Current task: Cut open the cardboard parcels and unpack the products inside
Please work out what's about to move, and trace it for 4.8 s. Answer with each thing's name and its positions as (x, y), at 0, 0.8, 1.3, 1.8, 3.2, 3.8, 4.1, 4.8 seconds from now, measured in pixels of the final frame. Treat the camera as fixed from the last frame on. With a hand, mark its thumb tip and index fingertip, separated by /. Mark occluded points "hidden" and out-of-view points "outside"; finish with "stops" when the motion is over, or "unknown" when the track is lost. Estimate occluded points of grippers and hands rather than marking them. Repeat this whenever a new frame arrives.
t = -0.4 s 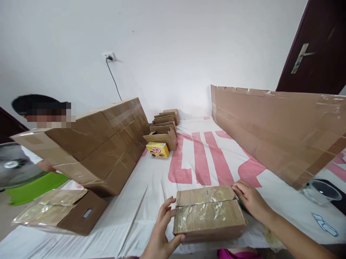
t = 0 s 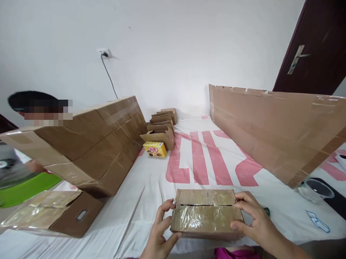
crumpled wad of clear tape: hidden hidden hidden hidden (270, 233) (266, 226) (270, 232) (270, 232)
left hand: (181, 232)/(178, 231) (177, 218)/(173, 198) (179, 219)/(178, 201) (179, 221)/(179, 203) (179, 219)/(177, 200) (180, 223)/(179, 203) (179, 222)/(178, 203) (181, 221)/(182, 201)
right hand: (231, 221)/(232, 210) (227, 209)/(220, 199) (221, 211)/(216, 219) (217, 215)/(214, 213) (278, 227)/(278, 235) (275, 226)/(278, 236) (281, 229)/(282, 235) (247, 223)/(244, 222)

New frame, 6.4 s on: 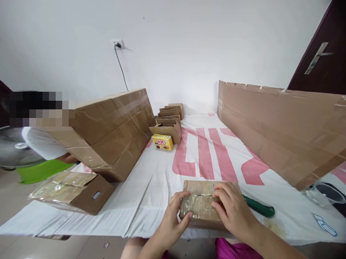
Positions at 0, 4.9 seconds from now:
small taped cardboard box: (208, 203) (195, 165)
left hand: (190, 211)/(189, 193) (185, 186)/(176, 171)
right hand: (217, 199)/(215, 202) (212, 187)/(221, 171)

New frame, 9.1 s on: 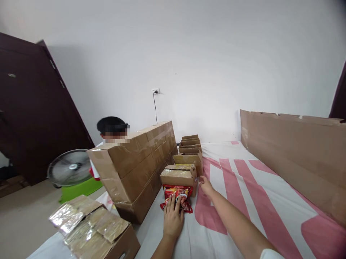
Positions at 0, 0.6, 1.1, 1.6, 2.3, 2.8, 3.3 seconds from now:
red snack packet: (177, 198) (177, 199) (178, 199) (180, 198) (188, 202) stops
small blue and white label: (199, 179) (201, 181) (202, 183) outside outside outside outside
left hand: (179, 208)/(180, 196) (178, 209)/(180, 196) (178, 209)/(180, 197) (184, 207)/(183, 197) outside outside outside
right hand: (196, 177)/(197, 175) (198, 179)/(199, 177) (199, 179)/(200, 178) outside outside outside outside

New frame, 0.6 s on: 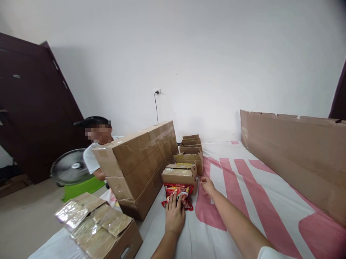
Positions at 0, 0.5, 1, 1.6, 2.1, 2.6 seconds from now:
red snack packet: (178, 196) (179, 196) (181, 196) (189, 199) stops
small blue and white label: (201, 180) (202, 182) (250, 258) outside outside outside
left hand: (179, 206)/(181, 194) (179, 206)/(181, 195) (185, 205)/(184, 195) outside outside outside
right hand: (199, 177)/(200, 176) (199, 178)/(200, 176) (252, 258)/outside outside outside outside

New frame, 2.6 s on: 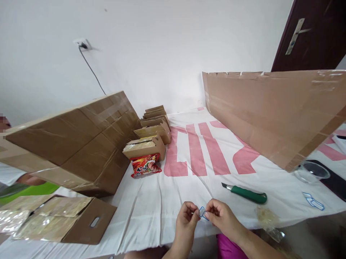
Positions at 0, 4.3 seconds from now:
taped cardboard parcel: (70, 219) (183, 197)
left hand: (200, 208)/(196, 210) (154, 222)/(152, 197)
right hand: (206, 213)/(207, 212) (219, 206)/(217, 204)

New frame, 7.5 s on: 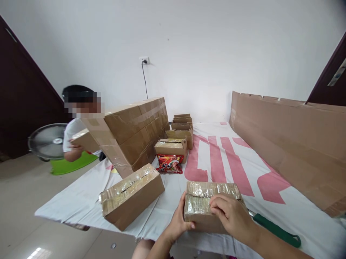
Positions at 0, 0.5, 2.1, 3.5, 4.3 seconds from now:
taped cardboard parcel: (213, 207) (215, 209) (201, 214) (201, 215) (210, 214)
green utility knife: (276, 229) hidden (272, 226) (285, 228) (285, 228)
left hand: (192, 227)/(189, 189) (192, 229)/(188, 189) (175, 207)/(182, 203) (178, 213)/(182, 207) (179, 215)/(185, 202)
right hand: (213, 206)/(213, 214) (221, 176)/(222, 182) (287, 243)/(292, 248) outside (238, 189)/(238, 198)

